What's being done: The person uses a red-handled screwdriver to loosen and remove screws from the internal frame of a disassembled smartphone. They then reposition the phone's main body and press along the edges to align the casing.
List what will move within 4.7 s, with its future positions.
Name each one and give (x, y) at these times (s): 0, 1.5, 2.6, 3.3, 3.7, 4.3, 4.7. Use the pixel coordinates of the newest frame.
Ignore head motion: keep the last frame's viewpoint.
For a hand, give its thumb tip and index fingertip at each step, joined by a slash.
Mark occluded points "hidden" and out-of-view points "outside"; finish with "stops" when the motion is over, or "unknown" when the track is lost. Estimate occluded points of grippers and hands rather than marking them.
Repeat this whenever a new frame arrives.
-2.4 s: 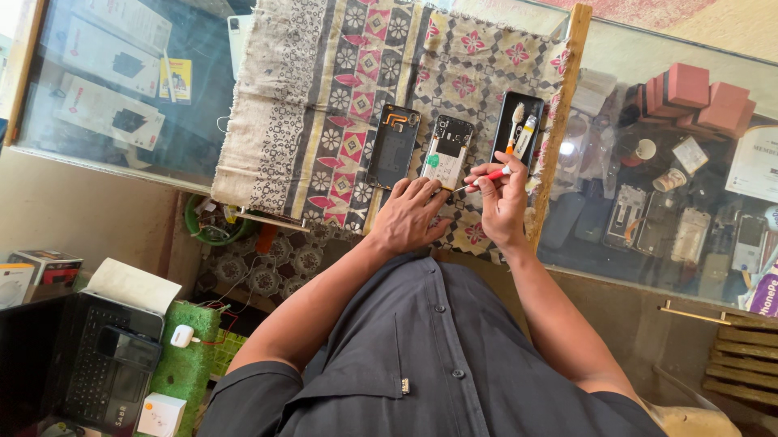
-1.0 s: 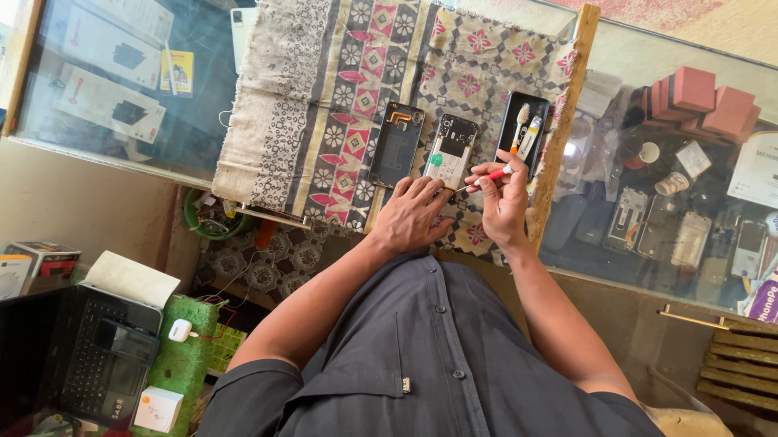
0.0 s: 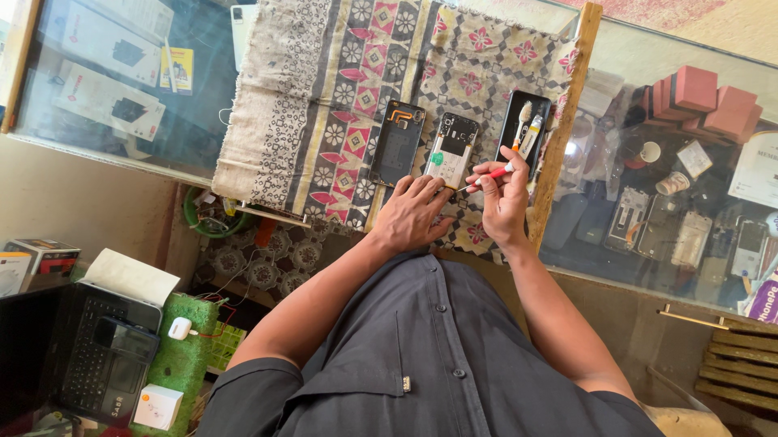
red-handled screwdriver: (487, 177) (474, 180) (481, 181) (470, 184) (467, 184) (471, 190) (471, 193)
left hand: (451, 222)/(449, 188) (450, 223)/(448, 191) (450, 222)/(448, 190) (449, 223)/(446, 191) (443, 218)/(441, 198) stops
right hand: (482, 172)/(501, 145) (466, 185)/(477, 152) (477, 179)/(497, 153) (463, 185)/(477, 162) (470, 184)/(470, 159) (460, 187)/(471, 171) (464, 187)/(472, 174)

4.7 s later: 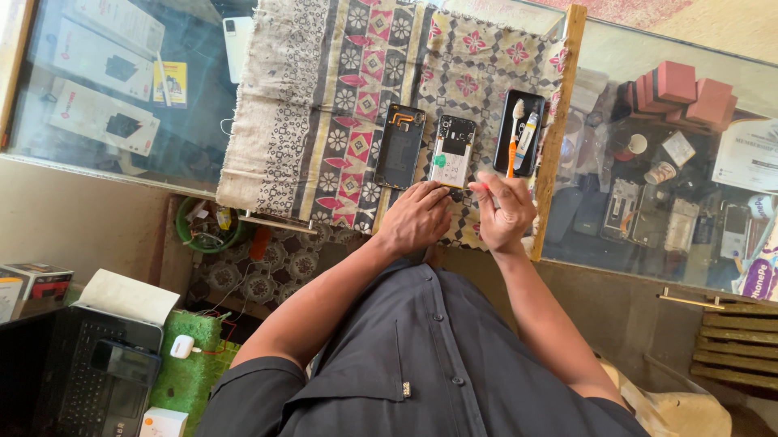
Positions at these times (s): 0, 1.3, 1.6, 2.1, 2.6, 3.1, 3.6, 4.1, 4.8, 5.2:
red-handled screwdriver: (481, 188) (473, 185) (470, 185) (468, 183) (467, 184) (516, 182) (471, 173) (409, 170) (405, 155) (504, 135)
left hand: (450, 215)/(448, 197) (445, 216)/(445, 195) (443, 215)/(444, 194) (444, 215)/(444, 194) (444, 216)/(445, 194) (453, 218)/(456, 186) (440, 231)/(430, 194) (415, 233)/(413, 224) (416, 225)/(413, 220) (455, 184)/(451, 162)
right hand: (474, 183)/(483, 169) (467, 176)/(479, 166) (466, 177)/(468, 167) (463, 175)/(471, 168) (462, 181)/(469, 170) (513, 180)/(529, 158) (464, 175)/(462, 155) (398, 172)/(404, 169) (403, 161)/(414, 159) (492, 144)/(497, 140)

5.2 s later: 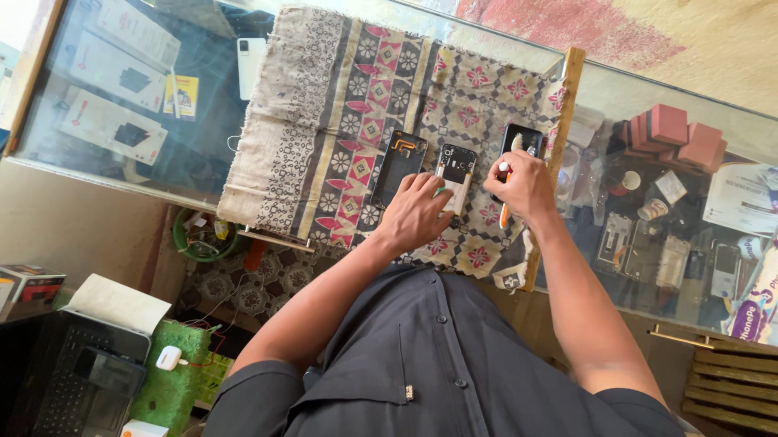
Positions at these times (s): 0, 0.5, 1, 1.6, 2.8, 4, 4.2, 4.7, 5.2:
red-handled screwdriver: (502, 169) (490, 160) (484, 159) (484, 158) (487, 160) (518, 145) (513, 150) stops
left hand: (452, 214)/(450, 192) (467, 211)/(465, 164) (468, 209)/(467, 162) (468, 208)/(459, 158) (472, 204)/(454, 157) stops
right hand: (490, 177)/(495, 174) (478, 164)/(481, 158) (474, 164)/(475, 156) (476, 161)/(475, 154) (487, 161)/(481, 155) (514, 142)/(522, 136) (508, 147)/(515, 142) stops

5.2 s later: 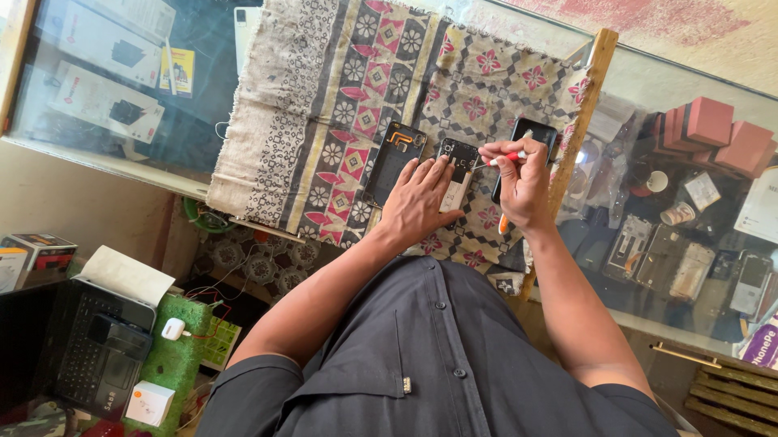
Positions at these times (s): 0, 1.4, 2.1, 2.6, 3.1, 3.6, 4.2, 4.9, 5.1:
right hand: (499, 155)/(507, 149) (501, 152)/(508, 142) (501, 152)/(509, 143) (500, 153)/(507, 144) (502, 150)/(507, 140) (500, 151)/(507, 142) (505, 150)/(510, 139) (508, 142)/(513, 128) (509, 141)/(516, 126)

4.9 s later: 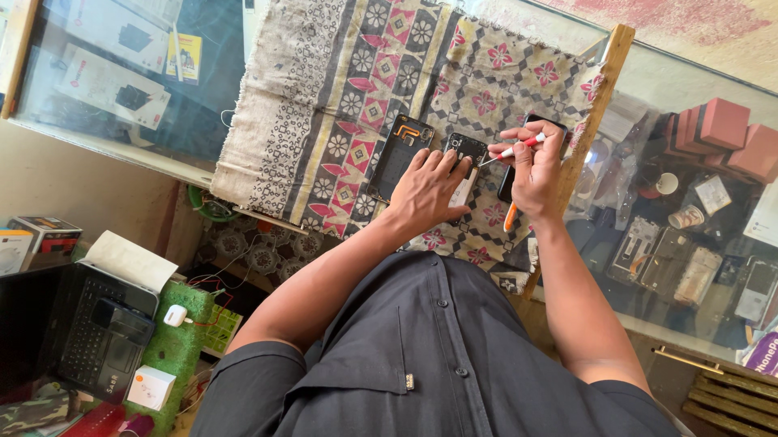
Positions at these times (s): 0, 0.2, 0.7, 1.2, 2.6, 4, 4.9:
red-handled screwdriver: (515, 148) (516, 147) (516, 148) (510, 152) (507, 166) (484, 215) (477, 220)
left hand: (468, 213)/(466, 155) (469, 213)/(465, 155) (468, 212)/(465, 154) (469, 212)/(461, 154) (468, 212)/(460, 158) (402, 212)/(365, 169) (402, 203)/(364, 154)
right hand: (518, 139)/(525, 125) (520, 138)/(527, 122) (518, 140)/(525, 124) (510, 144)/(518, 132) (508, 157)/(518, 154) (460, 204)/(488, 181) (490, 213)/(510, 200)

